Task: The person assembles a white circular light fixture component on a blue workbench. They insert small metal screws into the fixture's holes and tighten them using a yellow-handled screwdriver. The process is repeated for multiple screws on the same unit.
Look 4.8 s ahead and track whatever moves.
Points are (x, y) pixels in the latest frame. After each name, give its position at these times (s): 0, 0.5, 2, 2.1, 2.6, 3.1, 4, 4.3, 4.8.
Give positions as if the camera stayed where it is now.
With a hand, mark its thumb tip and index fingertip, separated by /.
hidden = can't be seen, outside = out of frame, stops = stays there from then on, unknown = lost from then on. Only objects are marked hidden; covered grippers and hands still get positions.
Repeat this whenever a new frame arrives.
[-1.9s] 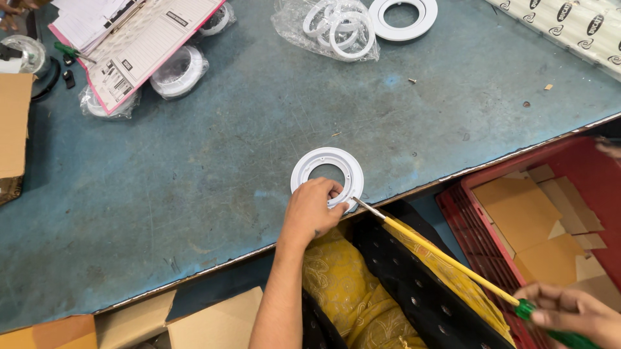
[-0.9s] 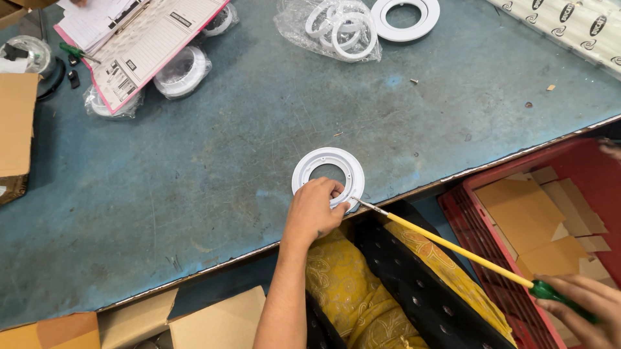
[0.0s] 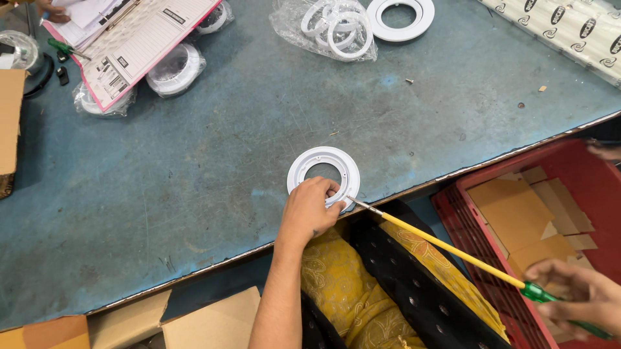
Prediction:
yellow screwdriver with green handle: (473, 261) (478, 262) (465, 258) (462, 257) (456, 252) stops
right hand: (539, 299)/(526, 280) (533, 289)/(529, 293) (521, 302)/(514, 270) (523, 303)/(513, 271) (516, 296)/(508, 265) (519, 297)/(508, 272) (513, 294)/(504, 265) stops

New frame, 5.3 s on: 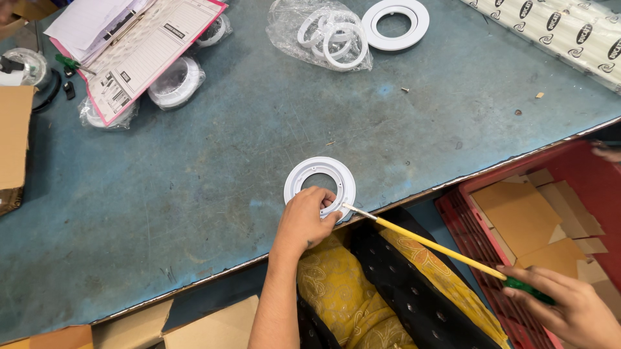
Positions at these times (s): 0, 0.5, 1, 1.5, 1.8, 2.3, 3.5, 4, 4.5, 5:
yellow screwdriver with green handle: (458, 257) (459, 263) (458, 263) (464, 264) (470, 264) (470, 269) (478, 249) (474, 250) (474, 250) (480, 250)
right hand: (513, 300)/(506, 270) (518, 301)/(507, 277) (514, 299)/(504, 278) (527, 298)/(525, 281) (537, 305)/(535, 278) (534, 304)/(520, 286) (553, 294)/(545, 264) (545, 288)/(543, 260) (553, 289)/(540, 263) (554, 276)/(552, 253)

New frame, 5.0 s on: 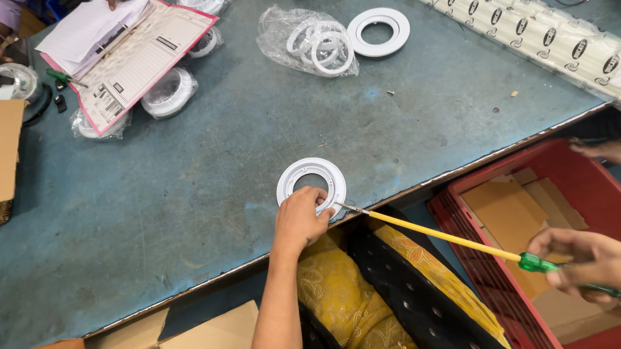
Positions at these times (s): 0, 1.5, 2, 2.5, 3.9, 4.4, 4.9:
yellow screwdriver with green handle: (469, 243) (474, 228) (476, 231) (472, 250) (472, 255) (467, 238) (457, 240)
right hand: (539, 264)/(536, 242) (543, 241)/(538, 223) (547, 258)/(545, 233) (541, 267)/(526, 251) (544, 279)/(527, 267) (536, 266)/(529, 232) (526, 268)/(518, 240)

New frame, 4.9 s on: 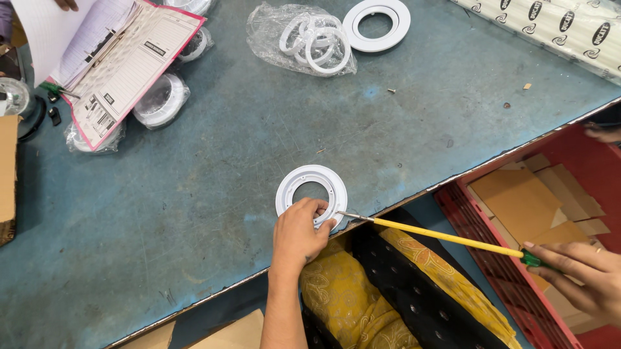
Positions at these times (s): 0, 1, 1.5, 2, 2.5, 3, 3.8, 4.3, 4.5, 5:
yellow screwdriver with green handle: (466, 242) (466, 243) (465, 244) (466, 245) (464, 247) (466, 246) (465, 246) (466, 246) (465, 246) (474, 262)
right hand: (540, 273)/(532, 243) (540, 275)/(530, 245) (538, 276)/(529, 246) (538, 278)/(528, 247) (534, 280)/(525, 249) (537, 281)/(527, 251) (536, 281)/(526, 251) (537, 280)/(527, 250) (536, 280)/(527, 249) (552, 293)/(539, 272)

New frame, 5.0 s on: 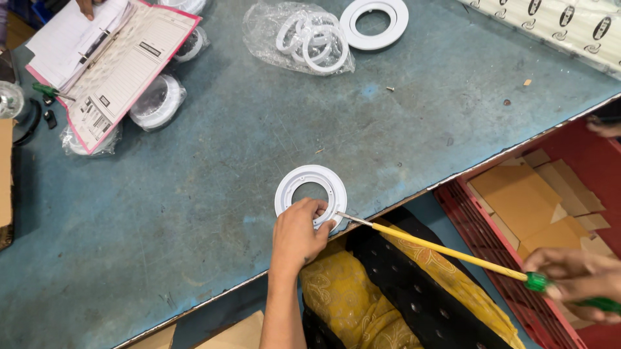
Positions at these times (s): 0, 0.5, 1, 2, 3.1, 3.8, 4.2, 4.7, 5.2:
white circular light fixture: (310, 199) (308, 199) (309, 200) (310, 201) (312, 199) (300, 200) (307, 195) (301, 207) (299, 212)
yellow screwdriver with green handle: (474, 260) (476, 256) (479, 244) (480, 244) (483, 251) (514, 260) (545, 105) (467, 67) (467, 67)
left hand: (332, 222)/(324, 208) (331, 224)/(323, 208) (331, 225)/(324, 209) (331, 224)/(323, 209) (333, 223)/(326, 208) (304, 227)/(310, 206) (294, 206)/(274, 199) (287, 193)/(280, 174) (306, 195)/(301, 178)
right hand: (551, 289)/(538, 268) (556, 281)/(549, 285) (553, 263)/(552, 248) (556, 293)/(554, 247) (544, 267)/(542, 269) (583, 299)/(576, 271) (575, 162)/(589, 143) (373, 176)/(369, 160) (323, 214)/(321, 189)

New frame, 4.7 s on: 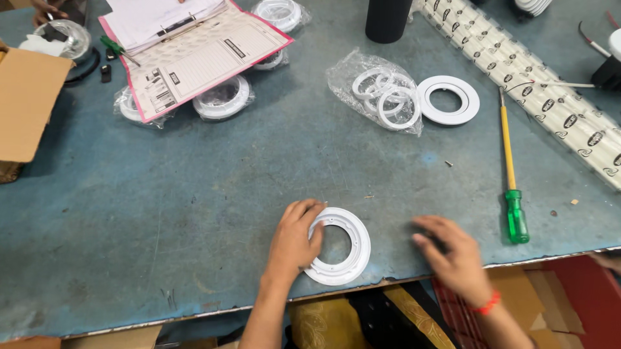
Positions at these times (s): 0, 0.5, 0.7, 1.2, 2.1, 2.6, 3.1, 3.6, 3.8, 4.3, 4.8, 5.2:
white circular light fixture: (335, 245) (330, 249) (333, 249) (331, 248) (338, 241) (344, 242) (347, 241) (348, 243) stops
small metal screw: (448, 164) (448, 164) (448, 164) (448, 164) (449, 166) (456, 167) (385, 264) (381, 264) stops
left hand: (325, 226)/(322, 204) (341, 234)/(340, 215) (339, 228)/(343, 206) (306, 240)/(287, 227) (378, 261)/(357, 242) (380, 271)/(359, 253) (371, 270)/(363, 250) (364, 260)/(364, 253) stops
right hand: (417, 238)/(417, 220) (357, 259)/(362, 234) (380, 266)/(379, 246) (449, 178)/(450, 168) (456, 168)/(457, 161) (461, 170)/(463, 166) (393, 276)/(393, 265) (386, 273)/(387, 264) (386, 274)/(387, 266) (388, 272)/(387, 266) (387, 271)/(385, 266) (380, 270)/(383, 261)

